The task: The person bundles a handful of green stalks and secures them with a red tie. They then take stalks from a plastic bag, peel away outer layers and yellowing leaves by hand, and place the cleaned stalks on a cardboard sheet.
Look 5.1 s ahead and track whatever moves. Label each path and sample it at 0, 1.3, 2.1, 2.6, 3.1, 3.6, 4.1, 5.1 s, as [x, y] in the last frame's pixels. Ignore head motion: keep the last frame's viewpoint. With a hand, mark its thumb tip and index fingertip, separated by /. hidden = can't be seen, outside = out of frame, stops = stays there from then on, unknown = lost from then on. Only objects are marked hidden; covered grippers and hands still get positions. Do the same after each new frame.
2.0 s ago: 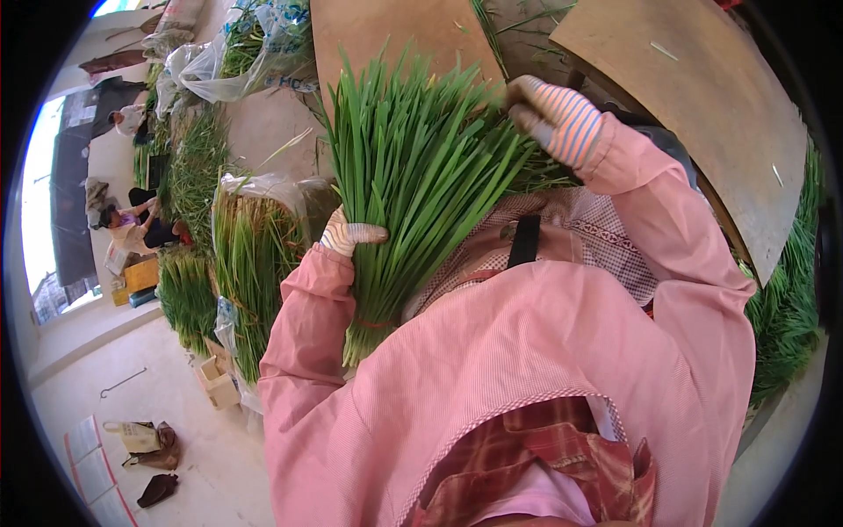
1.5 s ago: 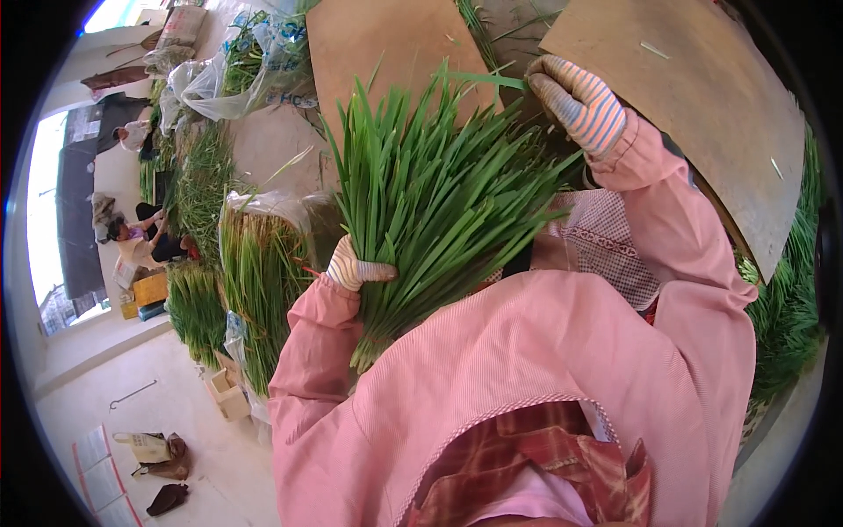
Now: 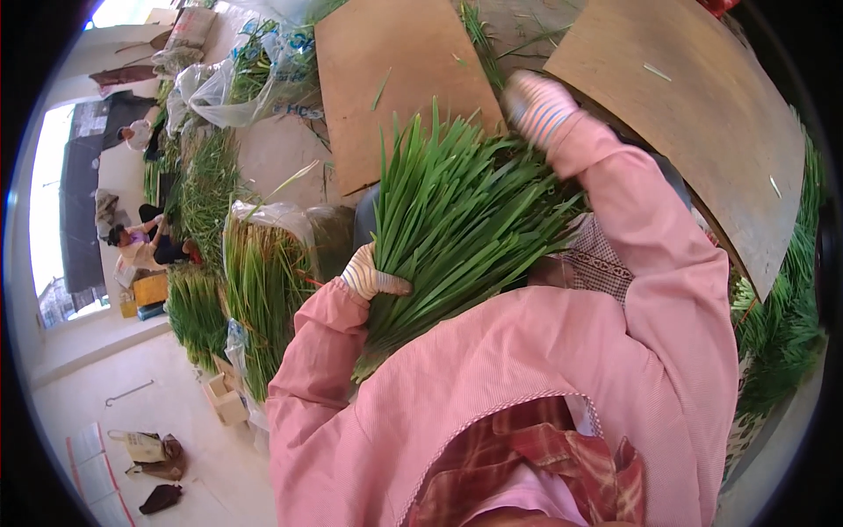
tied bundle of green stalks: [437, 237] [468, 241] [391, 226] [406, 227] [414, 235] [418, 234] [312, 208] [408, 207]
left hand: [403, 292]/[418, 248] [432, 278]/[440, 238] [363, 269]/[379, 239] [382, 268]/[393, 232] [391, 273]/[401, 235] [393, 279]/[402, 238] [345, 263]/[304, 223] [367, 215]/[374, 185]
right hand: [506, 95]/[505, 91] [488, 158]/[474, 148] [534, 124]/[512, 97] [533, 73]/[529, 66] [468, 148]/[463, 138] [486, 153]/[479, 143] [524, 124]/[527, 119] [502, 189]/[486, 169]

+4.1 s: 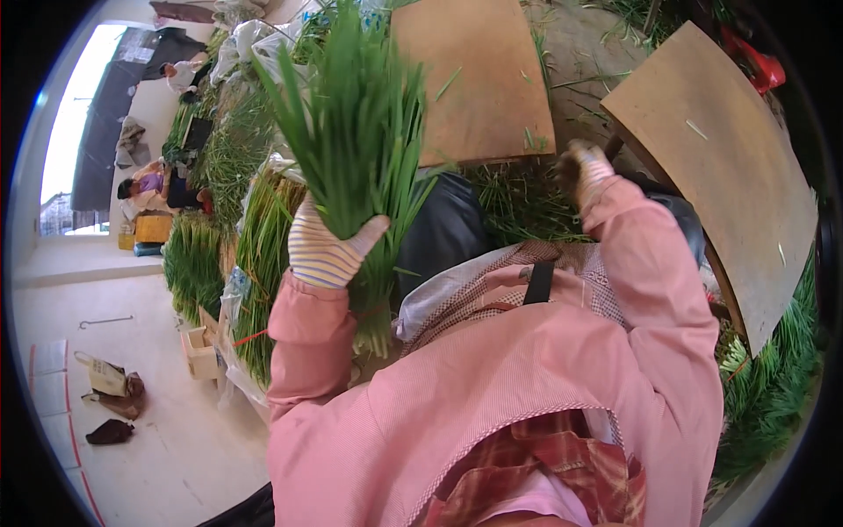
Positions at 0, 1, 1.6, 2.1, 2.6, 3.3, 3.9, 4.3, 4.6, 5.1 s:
tied bundle of green stalks: [356, 171] [443, 197] [369, 150] [606, 79] [719, 472] [751, 438] [761, 379] stops
left hand: [386, 223]/[355, 176] [411, 188]/[422, 163] [316, 144]/[320, 132] outside [675, 169]/[671, 148] [703, 266]/[745, 272] [708, 276]/[746, 283] [706, 289]/[744, 281] [745, 305]/[770, 295] [583, 14]/outside
right hand: [566, 144]/[569, 141] [540, 193]/[528, 174] [641, 147]/[612, 139] [614, 235]/[610, 151] [692, 497]/[707, 468] [747, 457]/[758, 431] [640, 384]/[640, 387] [624, 378]/[626, 382] [617, 374]/[623, 379] [616, 379]/[624, 384]

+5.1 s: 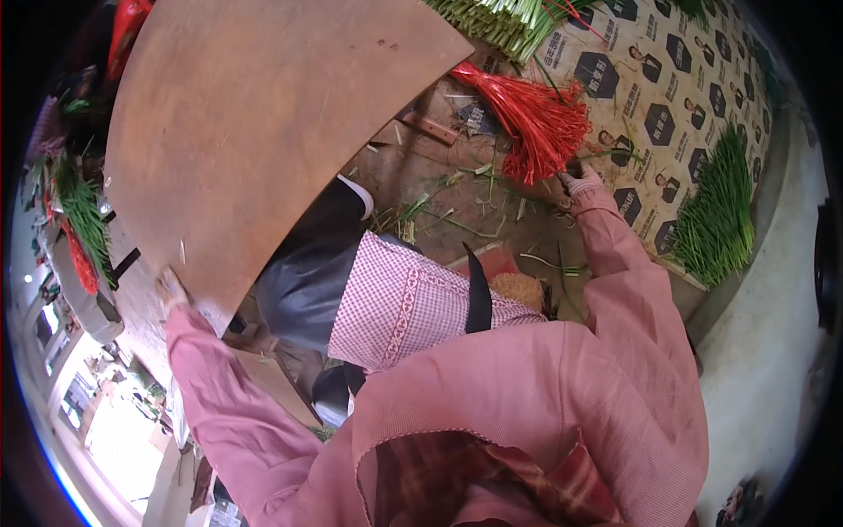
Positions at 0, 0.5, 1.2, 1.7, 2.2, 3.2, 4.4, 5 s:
red plastic tie: hidden [588, 202] [286, 125] [190, 121] [178, 145] stops
left hand: [164, 265]/[158, 276] [248, 265]/[206, 255] [302, 321]/[273, 320] [321, 346]/[298, 344] [361, 394]/[346, 385] [393, 451]/[370, 459] [392, 466]/[380, 466] [376, 463]/[348, 474]
right hand: [560, 172]/[570, 156] [587, 202]/[596, 189] [226, 28]/[212, 38] [236, 143]/[206, 110] [225, 317]/[201, 322] [314, 389]/[314, 388] [331, 460]/[329, 446] [335, 448]/[337, 447]

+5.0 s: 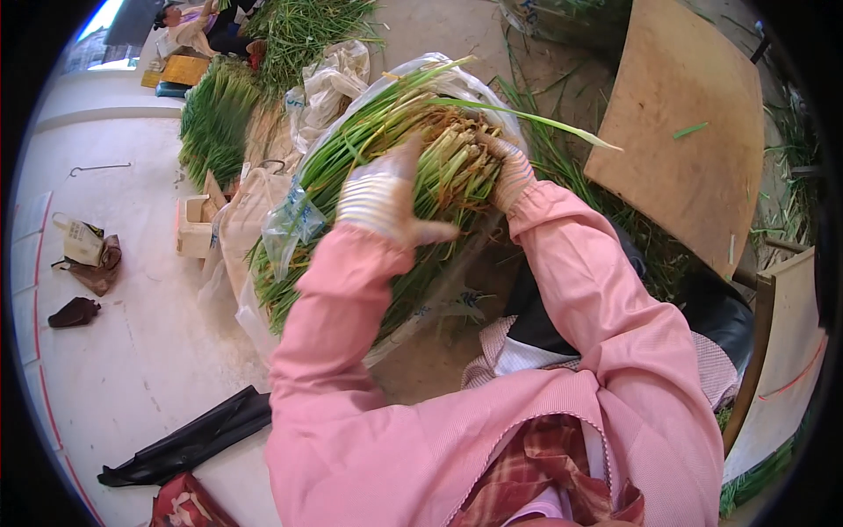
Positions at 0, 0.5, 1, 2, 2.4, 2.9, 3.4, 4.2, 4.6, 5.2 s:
bunch of green stalks with yellowing leaves: [428, 178] [416, 175] [391, 210] [407, 264] [414, 251] [422, 242] [754, 49] [694, 232] [699, 200] [731, 204]
left hand: [443, 225]/[413, 135] [400, 175]/[381, 119] [397, 204]/[372, 147] [423, 249]/[439, 195] [475, 211]/[473, 178] [453, 176]/[414, 157] [516, 246]/[504, 219] [668, 331]/[662, 301] [667, 304]/[672, 273] [663, 242]/[671, 240]
right hand: [486, 132]/[470, 123] [475, 132]/[490, 114] [451, 186]/[474, 114] [494, 238]/[427, 162] [489, 233]/[421, 182] [477, 258]/[359, 217] [741, 205]/[744, 192] [663, 278]/[658, 264] [670, 260]/[645, 249] [676, 295]/[683, 257]

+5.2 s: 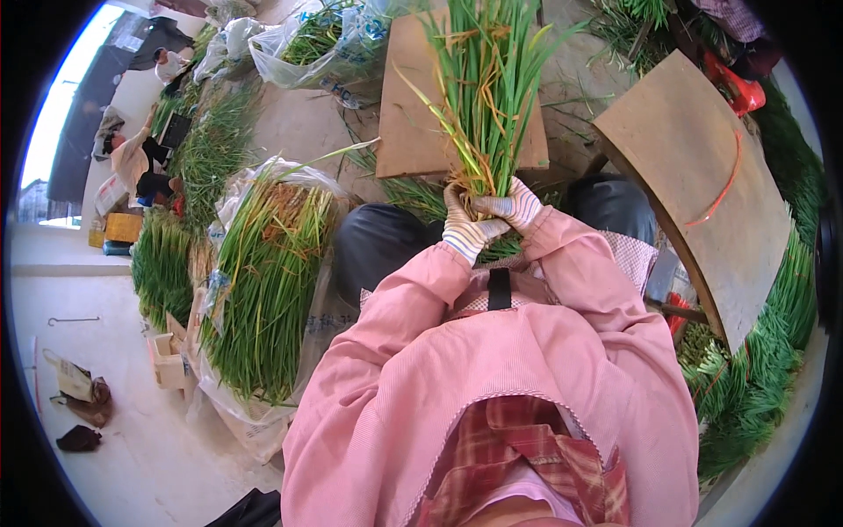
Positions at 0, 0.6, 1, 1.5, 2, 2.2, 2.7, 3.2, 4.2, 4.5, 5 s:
bunch of green stalks with yellowing leaves: [487, 112] [467, 51] [498, 43] [484, 68] [473, 68] [465, 72] [528, 90] [562, 77] [485, 33] [507, 146] [496, 161]
left hand: [461, 182]/[480, 179] [518, 144]/[505, 103] [469, 119]/[491, 99] [508, 146]/[493, 107] [506, 166]/[491, 124] [493, 169]/[484, 130] [490, 189]/[494, 160] [462, 146]/[459, 133] [430, 102]/[514, 101] [482, 112]/[515, 113] [501, 136]/[507, 131]
right hand: [474, 204]/[467, 177] [519, 161]/[535, 105] [484, 133]/[490, 66] [457, 207]/[452, 158] [502, 226]/[502, 220] [527, 285]/[507, 251] [562, 129]/[520, 89] [628, 16]/[593, 5] [475, 11]/[467, 1] [538, 191]/[524, 169] [648, 209]/[638, 186]

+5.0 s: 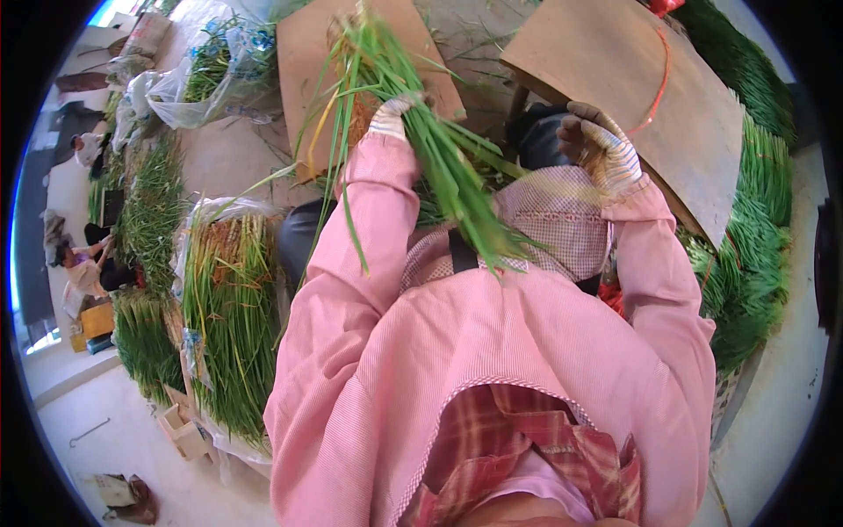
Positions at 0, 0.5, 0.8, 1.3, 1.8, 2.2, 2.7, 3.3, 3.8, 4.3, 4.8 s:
bunch of green stalks with yellowing leaves: [415, 125] [389, 201] [419, 213] [390, 229] [387, 191] [408, 192] [403, 207] [390, 220] [402, 206] [412, 213] [407, 220]
left hand: [412, 99]/[419, 92] [399, 294]/[405, 240] [414, 278]/[418, 234] [384, 260]/[384, 228] [387, 233]/[359, 202] [396, 252]/[369, 210] [429, 262]/[418, 227] [422, 276]/[401, 249] [437, 267]/[413, 240] [431, 267]/[417, 239] [430, 275]/[414, 243]
right hand: [586, 126]/[570, 107] [473, 111]/[380, 118] [419, 76]/[405, 97] outside [430, 127]/[377, 154] [434, 193]/[402, 170] [422, 171]/[412, 161] [411, 70]/[403, 46] [409, 185]/[388, 158] [408, 171]/[400, 148] [405, 145]/[405, 131]

